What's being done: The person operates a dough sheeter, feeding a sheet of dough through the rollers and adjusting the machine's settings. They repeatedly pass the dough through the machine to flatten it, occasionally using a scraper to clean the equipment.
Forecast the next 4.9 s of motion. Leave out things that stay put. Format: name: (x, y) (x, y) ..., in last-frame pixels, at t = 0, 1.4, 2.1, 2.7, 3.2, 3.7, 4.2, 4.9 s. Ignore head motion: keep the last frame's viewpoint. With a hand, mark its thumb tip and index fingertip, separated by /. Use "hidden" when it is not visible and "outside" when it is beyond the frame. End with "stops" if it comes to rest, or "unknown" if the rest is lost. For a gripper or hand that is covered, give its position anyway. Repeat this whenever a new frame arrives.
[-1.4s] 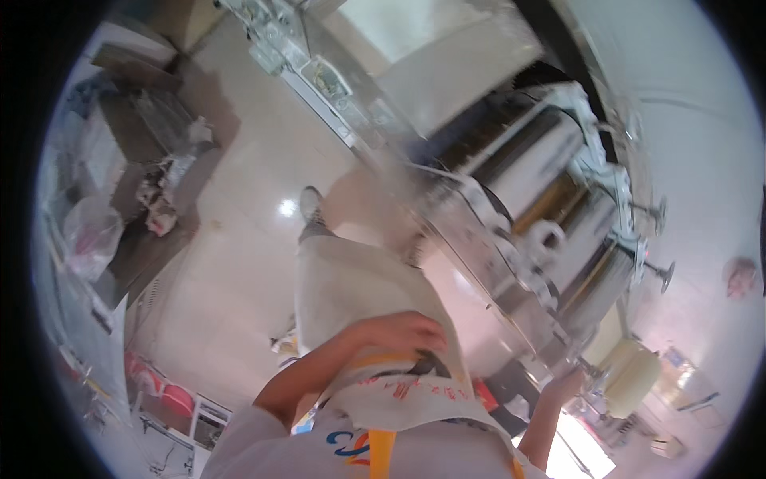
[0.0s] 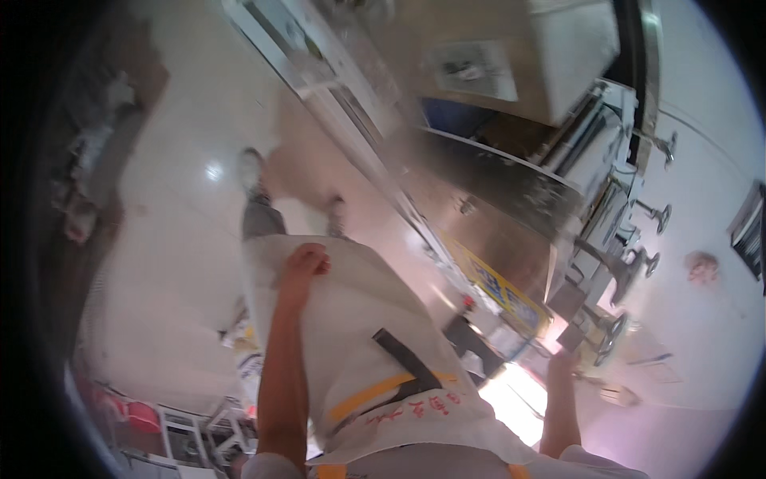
red-handled scraper: hidden hidden hidden hidden (339, 171) (466, 121) hidden hidden
right hand: (559, 347)/(573, 334) (421, 251)/(421, 224) (300, 287)/(306, 272) (343, 344)/(345, 337) (496, 253)/(496, 231) (504, 222)/(490, 208) (511, 219)/(494, 204) (540, 263)/(520, 249)

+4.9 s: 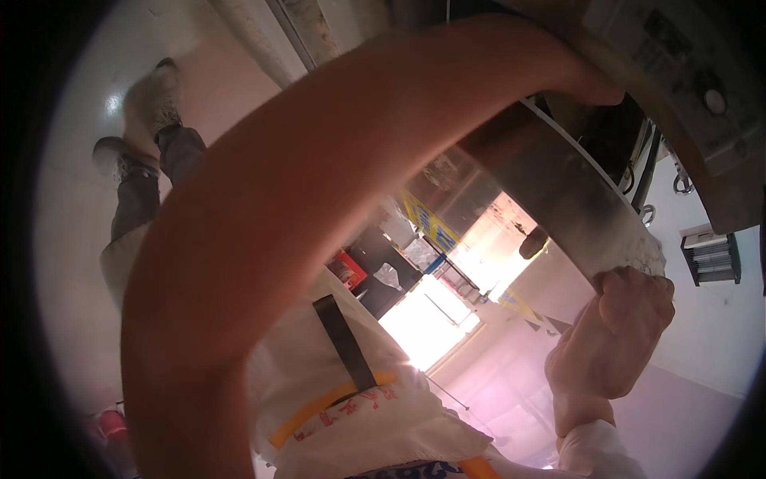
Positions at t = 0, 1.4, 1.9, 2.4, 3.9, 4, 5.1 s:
red-handled scraper: hidden hidden hidden hidden (550, 80) (562, 82) (687, 187)
left hand: (601, 96)/(597, 79) (611, 92)/(607, 78) (603, 93)/(600, 80) (608, 94)/(605, 80) (541, 113)/(536, 99) (540, 118)/(537, 101) (582, 111)/(571, 89)
right hand: (593, 315)/(590, 310) (621, 332)/(623, 315) (597, 329)/(595, 325) (607, 323)/(612, 315) (556, 305)/(561, 308) (559, 299)/(564, 302) (579, 296)/(595, 290)

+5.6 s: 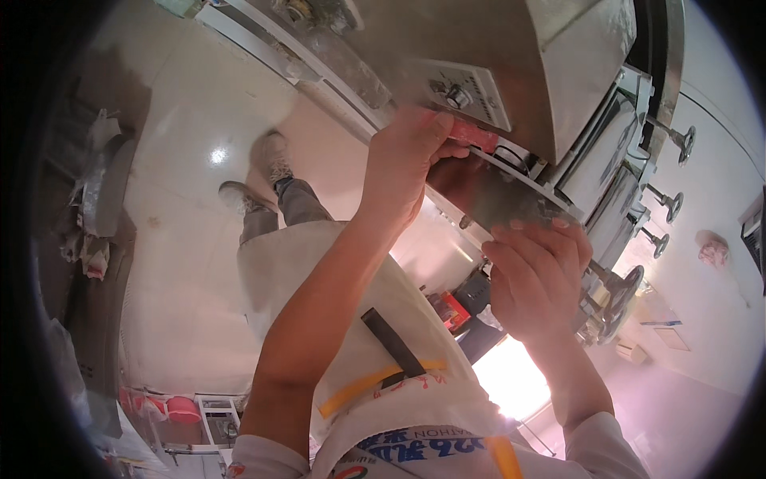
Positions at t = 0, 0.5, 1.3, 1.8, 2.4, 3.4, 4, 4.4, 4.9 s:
red-handled scraper: (472, 134) (455, 132) (463, 137) (458, 130) (445, 127) (562, 393) (612, 132) (606, 97) (608, 96)
left hand: (443, 114)/(455, 120) (474, 135)/(480, 142) (447, 125)/(450, 124) (477, 139)/(475, 146) (459, 129)/(467, 140) (531, 369)/(566, 347) (410, 271)/(411, 257) (341, 236)/(347, 229) (347, 229)/(353, 221)
right hand: (504, 256)/(498, 245) (505, 262)/(491, 257) (506, 271)/(493, 266) (506, 268)/(498, 268) (502, 269)/(498, 277) (522, 393)/(570, 363) (612, 140)/(613, 129) (587, 110)/(592, 109) (590, 115)/(597, 107)

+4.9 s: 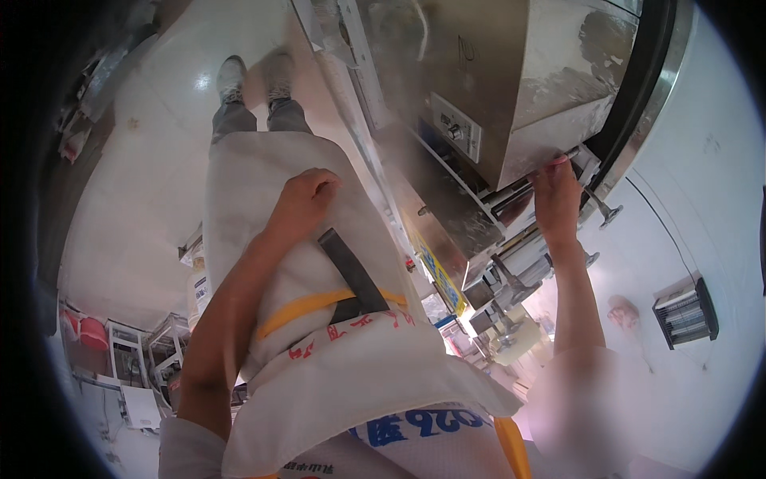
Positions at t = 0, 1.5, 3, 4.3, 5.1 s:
red-handled scraper: (557, 162) (406, 346) (407, 419) (427, 148) (438, 147)
left hand: (332, 188)/(337, 184) (314, 366)/(329, 348) outside/(301, 430) (412, 158)/(435, 141) (443, 154)/(446, 148)
right hand: (538, 169)/(546, 166) (444, 365)/(444, 334) (450, 416)/(405, 400) (456, 243)/(460, 231) (452, 247)/(443, 236)

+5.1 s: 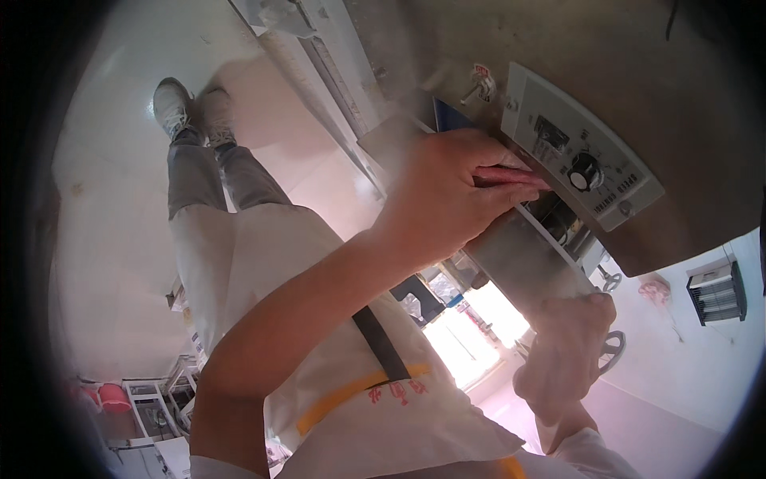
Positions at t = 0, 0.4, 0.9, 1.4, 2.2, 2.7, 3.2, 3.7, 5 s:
red-handled scraper: (512, 177) (488, 159) (504, 170) (485, 185) (458, 206) (457, 209) (437, 208) (426, 210) (444, 196)
left hand: (523, 189)/(526, 178) (512, 181)/(507, 170) (521, 182)/(515, 176) (468, 162)/(461, 149) (436, 217)/(422, 203) (457, 201)/(446, 200) (439, 194)/(429, 203) (427, 185)/(415, 196) (448, 173)/(435, 180)
right hand: (548, 329)/(541, 323) (539, 326)/(541, 324) (532, 329)/(534, 321) (523, 353)/(542, 319) (449, 413)/(434, 397) (539, 392)/(551, 368) (542, 398)/(549, 374) (557, 386)/(571, 360) (555, 381)/(576, 351)

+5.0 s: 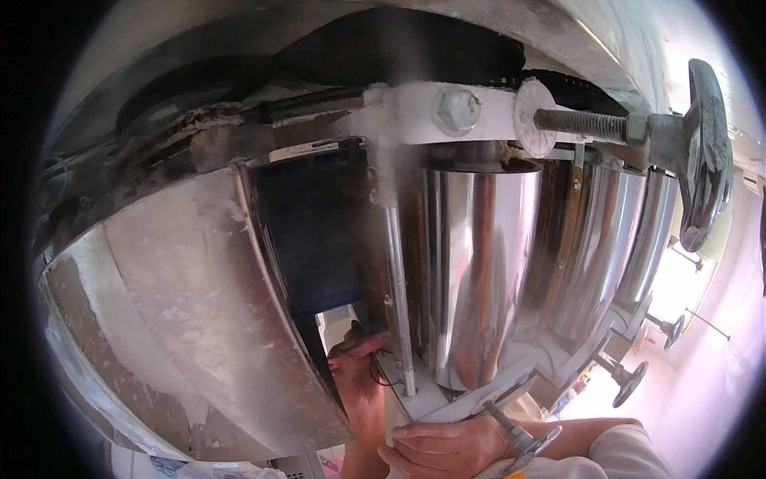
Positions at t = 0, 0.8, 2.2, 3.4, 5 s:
partly rolled dough sheet: (699, 225) (699, 225) (699, 225) (699, 225) (686, 212)
left hand: (334, 361)/(360, 337) (342, 354)/(360, 333) outside (552, 390)/(550, 383) (621, 230)/(623, 222)
right hand: (424, 462)/(393, 454) (424, 456)/(397, 445) (424, 412)/(412, 411) (593, 334)/(595, 324) (603, 171)/(600, 162)

